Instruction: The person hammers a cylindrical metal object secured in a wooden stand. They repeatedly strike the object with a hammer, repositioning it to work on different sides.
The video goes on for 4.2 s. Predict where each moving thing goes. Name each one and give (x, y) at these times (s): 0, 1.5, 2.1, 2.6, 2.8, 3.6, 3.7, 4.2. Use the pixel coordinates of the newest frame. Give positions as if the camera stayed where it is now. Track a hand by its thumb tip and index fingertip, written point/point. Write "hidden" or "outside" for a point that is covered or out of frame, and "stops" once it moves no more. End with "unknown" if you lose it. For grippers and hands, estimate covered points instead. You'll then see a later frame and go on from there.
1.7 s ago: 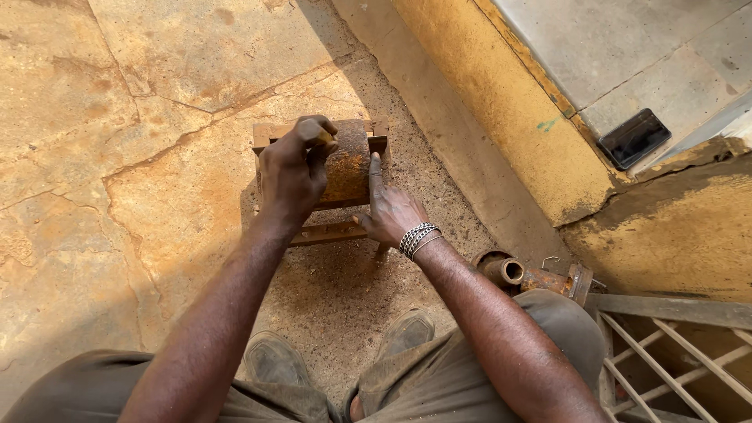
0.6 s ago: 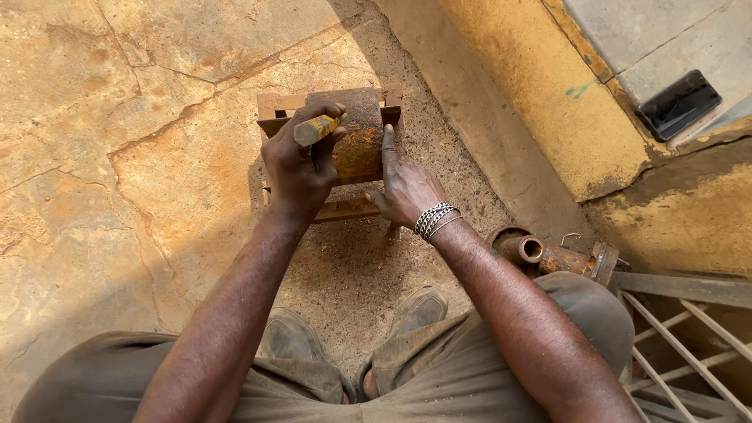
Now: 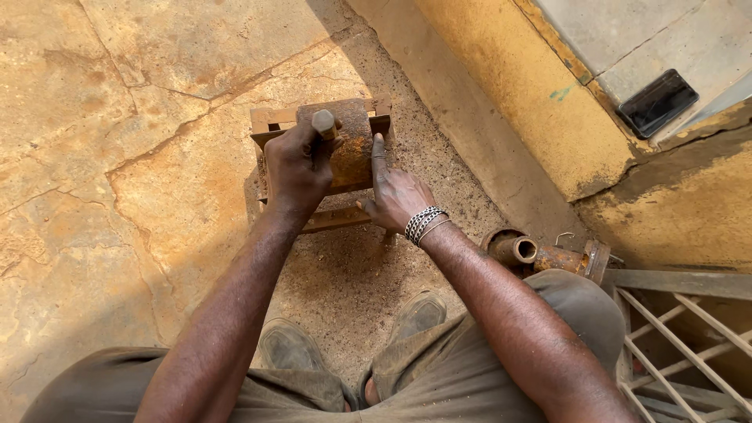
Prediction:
yellow metal chisel: (327, 127) (340, 103) (340, 112) (314, 98) (329, 92) (336, 94) (320, 98) (285, 99)
left hand: (334, 134)/(335, 121) (347, 114)/(349, 107) (345, 114)/(347, 107) (334, 115)/(339, 101) (342, 113)/(346, 101) (339, 110)/(342, 102) (335, 111)/(336, 102) (310, 115)/(314, 105)

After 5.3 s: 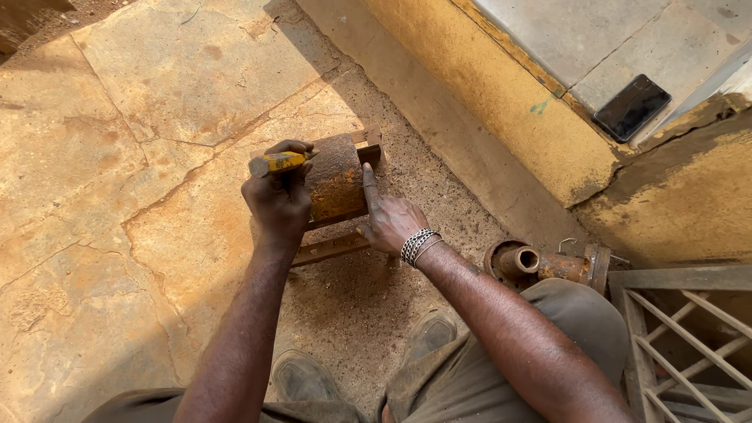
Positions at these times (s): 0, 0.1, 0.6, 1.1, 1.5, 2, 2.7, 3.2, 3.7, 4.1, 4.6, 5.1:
yellow metal chisel: (284, 162) (316, 163) (348, 175) (348, 158) (364, 161) (398, 169) (374, 176) (384, 171) (381, 172) (407, 171) (422, 170) (424, 175)
rusty metal cylinder: (333, 177) (338, 182) (325, 165) (328, 163) (320, 158) (346, 187) (356, 183) (361, 182) (362, 180) (366, 185) stops
left hand: (314, 164)/(315, 155) (323, 167)/(323, 156) (351, 173)/(353, 159) (353, 161)/(357, 146) (356, 171)/(358, 156) (345, 206)/(331, 163) (338, 203)/(345, 171) (332, 194)/(347, 169) (338, 198)/(349, 167) (342, 200)/(350, 168) (337, 196)/(348, 163) (333, 197)/(345, 160)
right hand: (361, 229)/(374, 165) (361, 230)/(374, 165) (365, 229)/(373, 165) (361, 229)/(371, 163) (362, 207)/(363, 156) (373, 179)/(386, 165) (364, 169)/(377, 165) (374, 165)/(382, 160) (372, 168)/(382, 159) (378, 177)/(389, 168) (393, 174)/(403, 165) (389, 175)/(399, 168)

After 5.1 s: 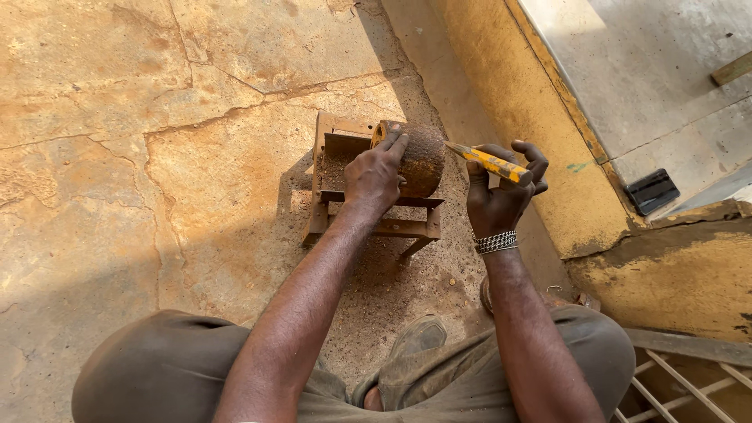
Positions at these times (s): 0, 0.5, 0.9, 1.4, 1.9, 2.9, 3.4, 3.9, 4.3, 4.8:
yellow metal chisel: (490, 163) (484, 165) (456, 149) (454, 156) (457, 150) (453, 152) (450, 161) (435, 159) (461, 146) (469, 149)
left hand: (377, 164)/(401, 133) (381, 167)/(400, 134) (385, 170)/(401, 136) (384, 172)/(400, 140) (393, 170)/(402, 131) (391, 174)/(399, 133) (391, 170)/(398, 134) (381, 166)/(396, 135) (392, 176)/(398, 133) (392, 171)/(397, 132)
right hand: (458, 155)/(467, 152) (451, 154)/(463, 150) (437, 155)/(446, 147) (432, 155)/(440, 144) (432, 154)/(441, 142) (422, 146)/(429, 140) (421, 152)/(429, 144) (413, 152)/(423, 143) (426, 148)/(434, 140) (430, 145)/(440, 138)

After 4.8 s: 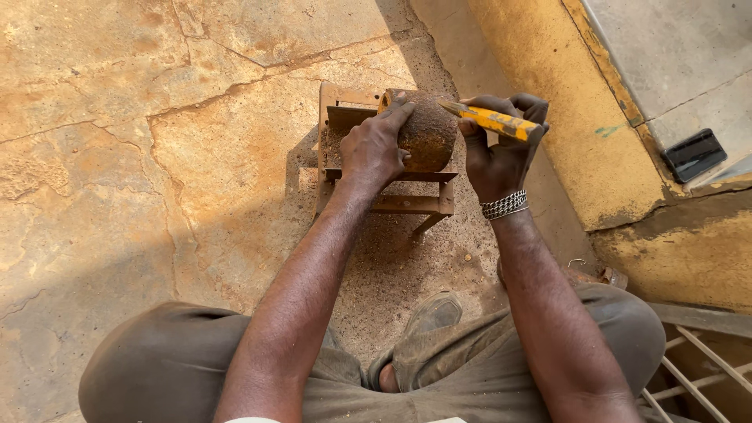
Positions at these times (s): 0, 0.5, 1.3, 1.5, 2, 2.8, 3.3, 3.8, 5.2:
yellow metal chisel: (491, 120) (474, 115) (468, 114) (472, 117) (468, 99) (517, 25) (520, 53) (484, 56) (428, 66)
rusty metal cylinder: (422, 132) (420, 129) (418, 125) (419, 127) (418, 126) (411, 72) (411, 114) (411, 116) (402, 122)
left hand: (404, 144)/(410, 100) (401, 152)/(407, 100) (394, 149)/(407, 99) (398, 148)/(407, 99) (397, 153)/(405, 100) (380, 79)/(361, 55) (376, 89)/(358, 69) (375, 88)/(355, 71) (366, 95)/(356, 83)
right hand: (446, 115)/(458, 107) (437, 118)/(448, 109) (455, 118)/(466, 111) (449, 115)/(457, 104) (444, 112)/(453, 101) (502, 36)/(505, 16) (473, 64)/(488, 50) (436, 72)/(447, 65) (416, 69)/(421, 59)

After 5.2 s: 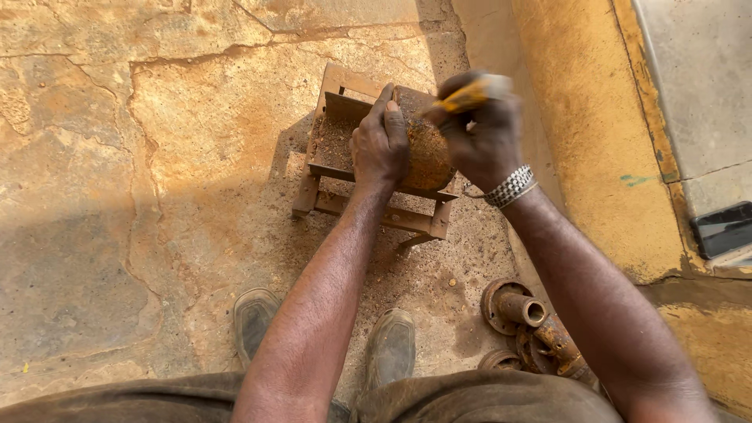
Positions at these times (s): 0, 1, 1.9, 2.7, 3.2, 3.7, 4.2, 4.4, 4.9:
yellow metal chisel: (466, 95) (482, 89) (444, 42) (501, 43) (536, 55) (534, 72) (526, 95) (494, 104) (496, 114)
left hand: (391, 105)/(384, 88) (382, 115)/(387, 88) (380, 117)/(381, 91) (376, 115)/(378, 91) stops
right hand: (452, 95)/(460, 86) (430, 87)/(437, 82) (403, 67)/(409, 58) (440, 66)/(444, 61) (468, 77)/(475, 72) (467, 93)/(476, 82) (472, 101)/(483, 98) (471, 102)/(481, 100) (475, 108)/(487, 104)

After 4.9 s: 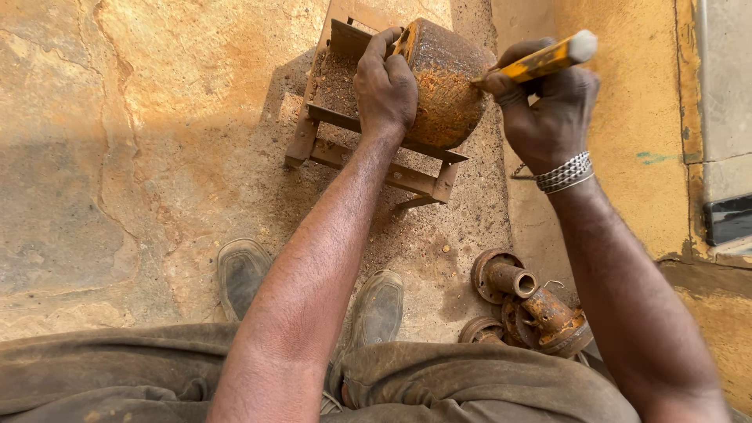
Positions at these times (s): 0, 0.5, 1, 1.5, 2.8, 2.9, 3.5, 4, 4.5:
yellow metal chisel: (537, 63) (532, 74) (575, 70) (536, 76) (523, 38) (571, 24) (511, 48) (523, 45) (543, 34)
right hand: (514, 54)/(528, 50) (517, 56)/(529, 55) (515, 57)/(524, 52) (498, 71)/(521, 62) (507, 34)/outside (514, 30)/outside (512, 41)/outside (516, 33)/outside (508, 36)/outside

